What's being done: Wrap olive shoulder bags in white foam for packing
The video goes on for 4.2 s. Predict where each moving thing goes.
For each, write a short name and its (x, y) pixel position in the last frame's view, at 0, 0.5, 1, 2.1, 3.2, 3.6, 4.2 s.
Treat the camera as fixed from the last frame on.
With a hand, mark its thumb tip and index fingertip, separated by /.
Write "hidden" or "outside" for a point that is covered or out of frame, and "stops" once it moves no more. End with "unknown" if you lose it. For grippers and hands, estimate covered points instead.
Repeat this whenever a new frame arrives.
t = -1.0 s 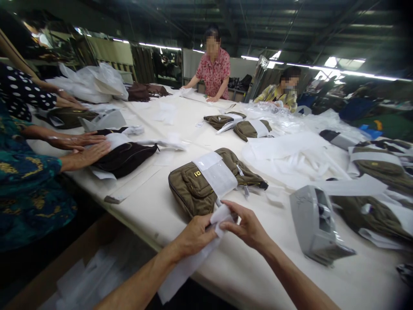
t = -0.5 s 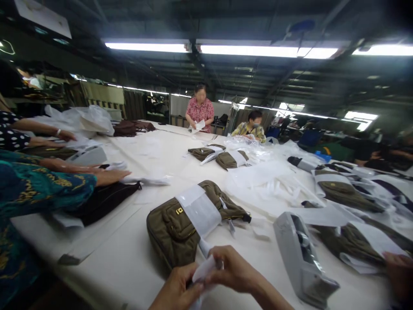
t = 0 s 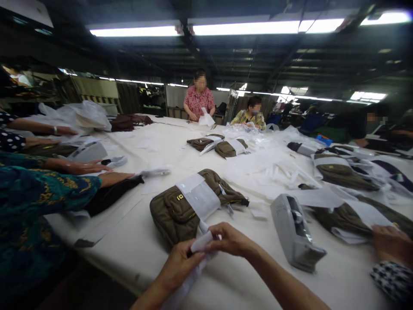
long white foam strap sleeve: (192, 267) (189, 274) (196, 269) (199, 269) (198, 270) (199, 267) (197, 274)
left hand: (206, 256)/(207, 257) (204, 249)/(205, 249) (203, 250)/(205, 246) (201, 259)/(208, 241) (205, 260)/(209, 246) (205, 251)/(205, 251) (207, 250)/(206, 252)
right hand: (206, 252)/(209, 251) (217, 245)/(215, 251) (209, 237)/(209, 244) (211, 245)/(210, 243) (210, 242)/(208, 244) (204, 241)/(204, 246) (207, 241)/(209, 247)

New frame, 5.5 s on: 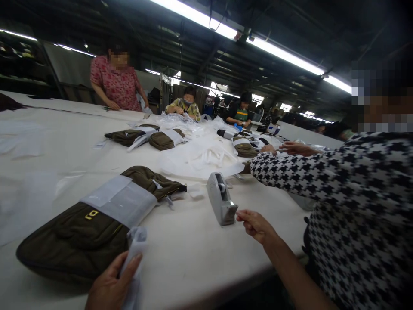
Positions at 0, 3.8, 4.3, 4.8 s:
long white foam strap sleeve: (134, 267) (128, 230) (123, 269) (125, 265)
right hand: (237, 210)/(239, 213) (188, 212)/(188, 217) (178, 230)/(175, 235) (214, 208)/(209, 208)

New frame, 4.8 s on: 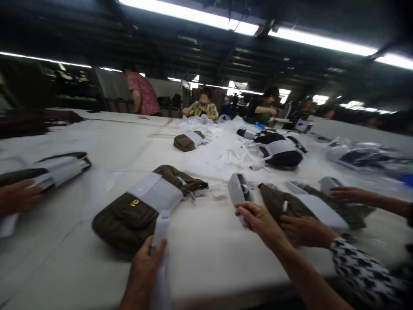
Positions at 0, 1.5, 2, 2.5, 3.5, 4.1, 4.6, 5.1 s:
long white foam strap sleeve: (160, 250) hidden hidden hidden (168, 242) (163, 245) (165, 256) (164, 259)

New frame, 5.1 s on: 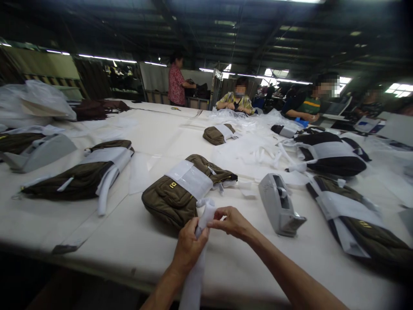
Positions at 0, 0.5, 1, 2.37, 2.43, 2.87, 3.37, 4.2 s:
olive shoulder bag with white foam band: (183, 187) (183, 187) (183, 187) (182, 191) (182, 191) (192, 184) (192, 187) (208, 196)
long white foam strap sleeve: (201, 241) (200, 235) (204, 234) (180, 230) (179, 230) (167, 200) (159, 177) (159, 177)
left hand: (208, 226)/(207, 227) (202, 223)/(203, 219) (206, 224)/(206, 218) unknown
right hand: (210, 225)/(214, 226) (215, 222)/(214, 223) (212, 212)/(210, 219) (247, 184)/(243, 181) (241, 188)/(238, 183) (231, 214)/(224, 204) (225, 232)/(223, 218) (208, 224)/(208, 227)

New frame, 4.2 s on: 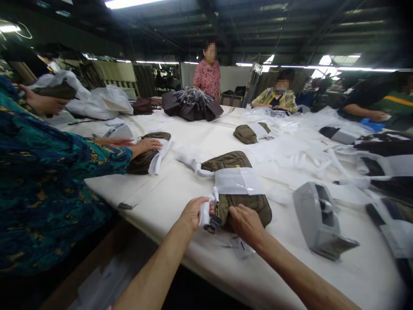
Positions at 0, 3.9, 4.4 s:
olive shoulder bag with white foam band: (236, 189) (247, 200) (253, 214)

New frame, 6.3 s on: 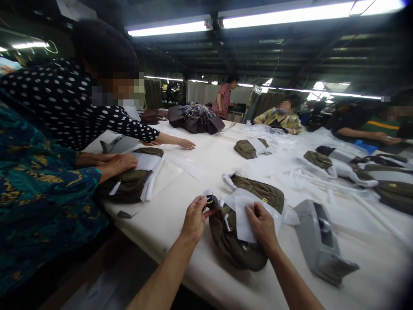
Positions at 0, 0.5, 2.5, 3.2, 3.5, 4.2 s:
olive shoulder bag with white foam band: (245, 220) (239, 216) (248, 210) (246, 221) (245, 221) (234, 238)
small white foam sheet: (245, 215) (243, 201) (209, 212) (202, 214) (199, 216) (191, 215)
left hand: (205, 195)/(207, 197) (204, 201)/(207, 203) (206, 223)/(201, 215) (207, 221)/(205, 218) (208, 220)/(211, 217) (202, 214)/(206, 208)
right hand: (246, 206)/(247, 209) (247, 192)/(246, 189) (219, 206)/(217, 203) (219, 197)/(215, 203) (218, 188)/(209, 186) (210, 204)/(202, 193)

